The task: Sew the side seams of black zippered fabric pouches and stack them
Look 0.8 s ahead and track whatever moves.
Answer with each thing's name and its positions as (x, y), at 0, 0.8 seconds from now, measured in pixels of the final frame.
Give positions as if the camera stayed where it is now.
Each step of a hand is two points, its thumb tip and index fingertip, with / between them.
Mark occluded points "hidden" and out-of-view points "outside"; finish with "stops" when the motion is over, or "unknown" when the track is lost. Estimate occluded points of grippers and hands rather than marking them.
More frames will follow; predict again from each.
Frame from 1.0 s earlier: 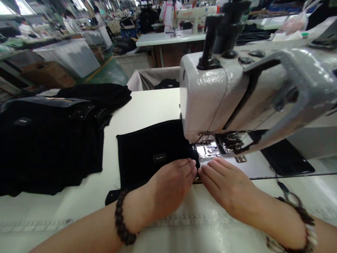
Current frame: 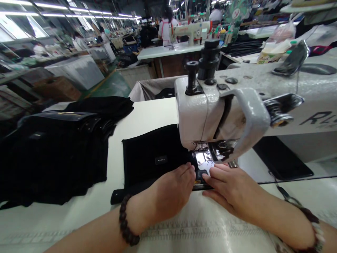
black zippered fabric pouch: (155, 158) (154, 148)
left hand: (189, 187)/(195, 175) (188, 167)/(194, 160)
right hand: (202, 188)/(202, 180) (200, 169)/(200, 160)

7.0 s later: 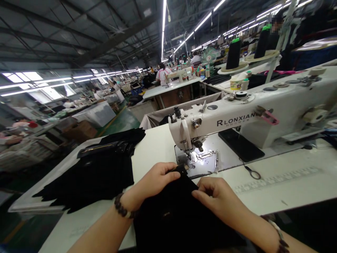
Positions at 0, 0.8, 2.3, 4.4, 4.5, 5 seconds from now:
black zippered fabric pouch: (176, 214) (173, 213) (173, 183) (175, 184) (176, 185) (174, 182)
left hand: (180, 175)/(181, 179) (178, 170)/(177, 175) (184, 151)/(187, 150) unknown
right hand: (195, 191)/(205, 200) (191, 186)/(197, 187) (194, 169)/(194, 171) (196, 175)/(194, 176) (196, 175)/(194, 176) (195, 169)/(193, 171)

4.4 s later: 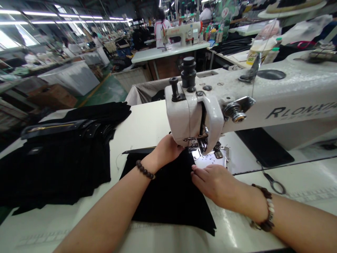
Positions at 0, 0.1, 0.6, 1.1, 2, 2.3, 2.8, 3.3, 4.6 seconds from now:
black zippered fabric pouch: (167, 190) (168, 190) (166, 183) (166, 174) (153, 170) (155, 171) (153, 173) (156, 171) (156, 172)
right hand: (197, 180)/(194, 179) (197, 179)/(193, 179) (196, 170)/(192, 170) (200, 169)/(190, 166) (207, 191)/(209, 191) (210, 214)/(202, 203) (201, 222)/(195, 200) (201, 227)/(199, 213) (212, 218)/(202, 209)

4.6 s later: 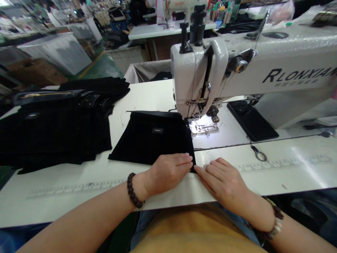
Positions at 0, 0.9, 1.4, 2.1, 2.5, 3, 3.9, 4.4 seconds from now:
black zippered fabric pouch: (155, 139) (155, 135) (154, 121) (151, 112) (151, 112) (140, 133) (161, 180) (161, 176)
left hand: (189, 168)/(193, 166) (183, 167)/(192, 164) (181, 144)/(188, 141) (180, 130)/(185, 129) (180, 129)/(184, 127) (180, 133)/(180, 135) (187, 149)/(185, 132) (180, 245)/(191, 192)
right hand: (203, 175)/(194, 169) (203, 176)/(193, 167) (195, 151)/(191, 144) (192, 141)/(190, 138) (192, 142)/(190, 138) (192, 142)/(191, 139) (193, 142)/(191, 139) (212, 231)/(224, 250)

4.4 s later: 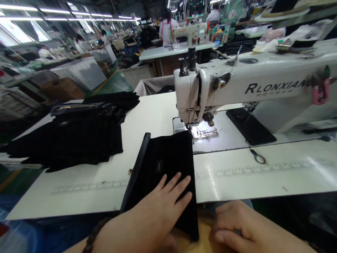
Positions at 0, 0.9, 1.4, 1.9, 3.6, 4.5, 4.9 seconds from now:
black zippered fabric pouch: (166, 176) (172, 182) (173, 183) (174, 183) (173, 176) (169, 139) (167, 127)
left hand: (183, 241)/(193, 191) (200, 239)/(207, 230) (204, 242)/(214, 234) (209, 250)/(214, 242) (210, 244)/(206, 241) (191, 166)/(192, 169) (188, 147)/(189, 151)
right hand: (212, 226)/(224, 246) (202, 237)/(222, 249) (209, 247)/outside (211, 252)/outside unknown

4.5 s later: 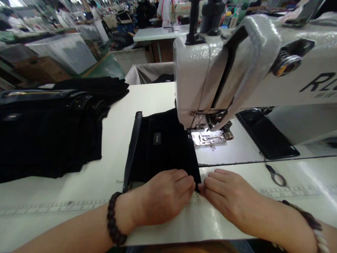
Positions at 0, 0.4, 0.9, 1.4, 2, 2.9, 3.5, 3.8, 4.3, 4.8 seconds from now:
black zippered fabric pouch: (162, 146) (161, 130) (159, 116) (157, 114) (156, 115) (150, 183) (151, 183) (149, 186) (151, 190) (149, 191)
left hand: (192, 192)/(192, 191) (188, 163)/(189, 164) (183, 139)/(184, 141) (182, 135)/(185, 137) (181, 135)/(184, 137) (189, 210)/(194, 196) (184, 215)/(195, 194) (193, 236)/(191, 201) (183, 234)/(196, 211) (195, 232)/(202, 205)
right hand: (205, 194)/(204, 200) (199, 167)/(198, 170) (196, 158)/(192, 150) (198, 155)/(194, 150) (219, 121)/(229, 138) (209, 150)/(204, 148) (215, 190)/(201, 191) (224, 201)/(195, 187) (233, 227)/(205, 205) outside/(205, 224)

